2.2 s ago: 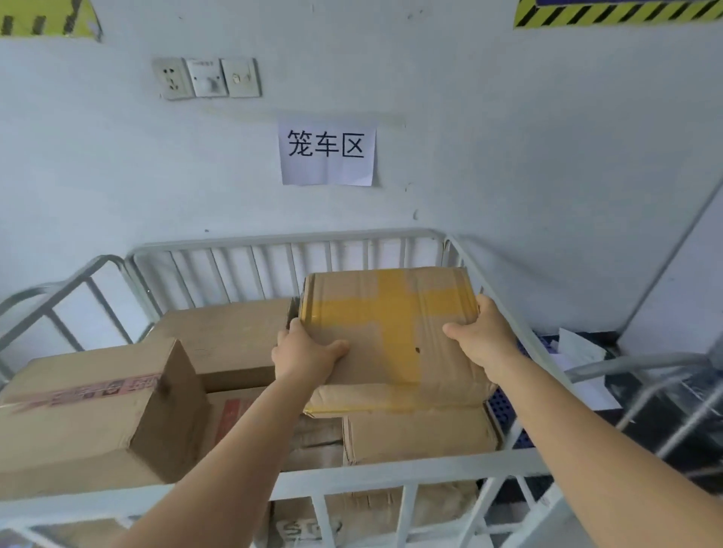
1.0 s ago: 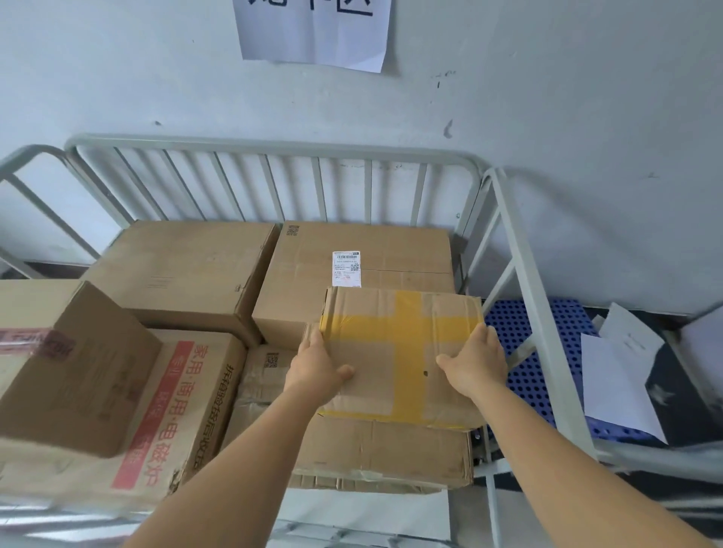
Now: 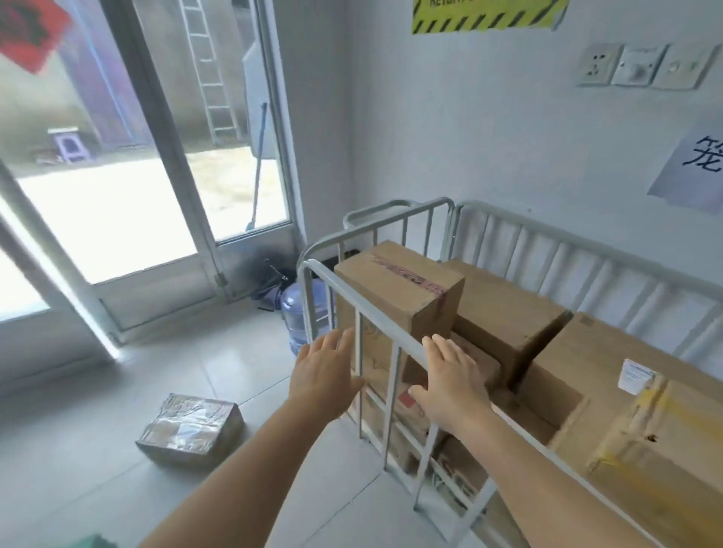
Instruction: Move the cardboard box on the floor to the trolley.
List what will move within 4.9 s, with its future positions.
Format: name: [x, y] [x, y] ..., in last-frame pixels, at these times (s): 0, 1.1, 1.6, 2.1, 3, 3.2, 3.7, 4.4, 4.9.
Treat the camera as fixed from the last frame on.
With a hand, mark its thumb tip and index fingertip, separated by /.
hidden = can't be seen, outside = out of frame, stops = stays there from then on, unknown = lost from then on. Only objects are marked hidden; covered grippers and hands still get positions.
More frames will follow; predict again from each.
cardboard box with white label and handwritten 9: [192, 429] [192, 429] [192, 429] [192, 429] [192, 421] [188, 402] [173, 352] [172, 315] [261, 302]
left hand: [367, 369]/[355, 320] [94, 407]/[75, 392] [101, 397]/[93, 387] [120, 406]/[117, 396] [162, 424]/[155, 412] [154, 405]/[147, 391] [140, 355]/[135, 335] [148, 307]/[158, 271] [239, 283]/[249, 238]
right hand: [407, 373]/[425, 327] [171, 381]/[183, 350] [185, 374]/[200, 357] [187, 402]/[210, 388] [207, 426]/[236, 412] [206, 407]/[234, 393] [200, 358]/[233, 342] [202, 347]/[249, 333] [318, 360]/[391, 361]

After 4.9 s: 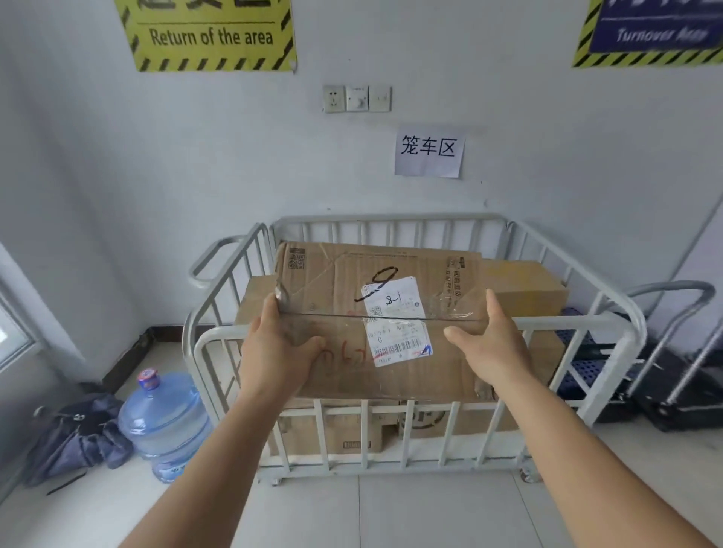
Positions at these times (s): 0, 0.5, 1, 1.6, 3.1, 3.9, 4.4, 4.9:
cardboard box with white label and handwritten 9: [381, 320] [433, 232] [422, 257] [411, 298] [423, 328] [430, 316] stops
left hand: [320, 334]/[281, 295] [387, 241]/[351, 214] [389, 261]/[369, 250] [387, 294]/[365, 275] [405, 304]/[414, 289] [462, 287]/[473, 267] [583, 342]/[607, 315] outside
right hand: [451, 323]/[494, 283] [480, 236]/[510, 206] [459, 260]/[480, 240] [433, 306]/[459, 286] [415, 352]/[435, 373] [471, 292]/[499, 280] [600, 365]/[656, 355] outside

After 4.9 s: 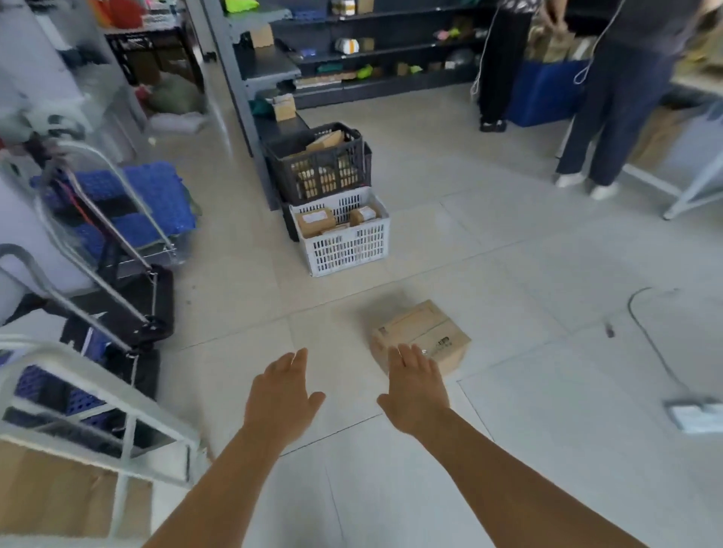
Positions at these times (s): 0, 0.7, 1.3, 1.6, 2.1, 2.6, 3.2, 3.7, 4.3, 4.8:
cardboard box with SF logo: [420, 339] [420, 339] [420, 339] [417, 353] [419, 358] [388, 334] [300, 270] [120, 219] outside outside
left hand: [323, 381]/[302, 338] [387, 312]/[376, 294] [403, 328]/[385, 317] [403, 343]/[382, 338] [404, 352]/[382, 345] [372, 332]/[358, 323] [255, 284]/[205, 264] [6, 255]/outside outside outside
right hand: [379, 388]/[391, 340] [450, 317]/[468, 299] [450, 321]/[459, 308] [445, 328]/[454, 312] [439, 335]/[447, 317] [414, 309]/[421, 289] [330, 248]/[345, 215] [164, 188]/[171, 143] outside outside

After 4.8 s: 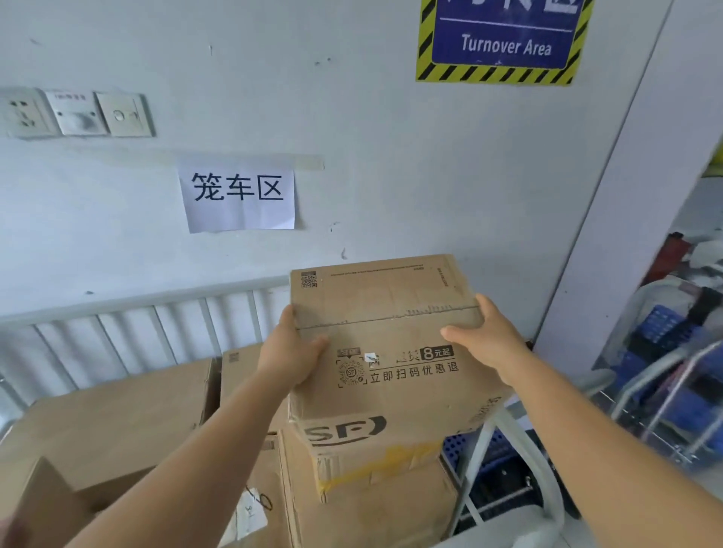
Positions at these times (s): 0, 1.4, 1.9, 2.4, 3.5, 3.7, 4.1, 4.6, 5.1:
cardboard box with SF logo: [390, 348] [334, 358] stops
left hand: [326, 333]/[301, 309] [286, 437]/[229, 400] unknown
right hand: [438, 329]/[467, 299] [335, 407]/[325, 336] unknown

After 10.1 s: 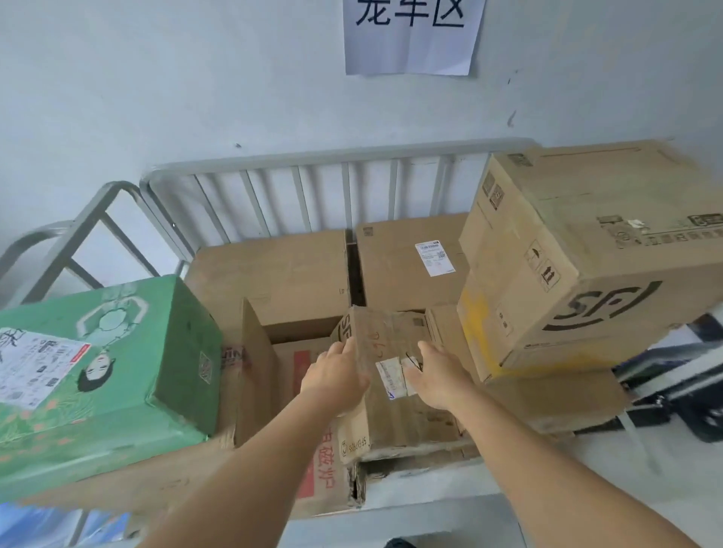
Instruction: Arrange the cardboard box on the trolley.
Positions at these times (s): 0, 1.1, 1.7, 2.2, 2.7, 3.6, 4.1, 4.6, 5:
cardboard box with white label and handwritten 9: [395, 382] [379, 389] [415, 384] [404, 390] [409, 389] [418, 368] stops
cardboard box with SF logo: [587, 249] [587, 249] [587, 249] [587, 249] [587, 249] [587, 249] [587, 249] [587, 256] [569, 265]
left hand: [366, 368]/[355, 334] [344, 390]/[318, 347] [378, 384]/[351, 349] [377, 392]/[351, 355] [383, 400]/[360, 358] [408, 338]/[395, 288] [503, 282]/[485, 215] [586, 196]/[553, 150] [574, 174]/[539, 149]
right hand: [410, 362]/[419, 343] [400, 377]/[426, 343] [434, 372]/[459, 337] [426, 389]/[441, 358] [419, 402]/[421, 360] [431, 347]/[450, 297] [567, 288]/[621, 220] outside outside

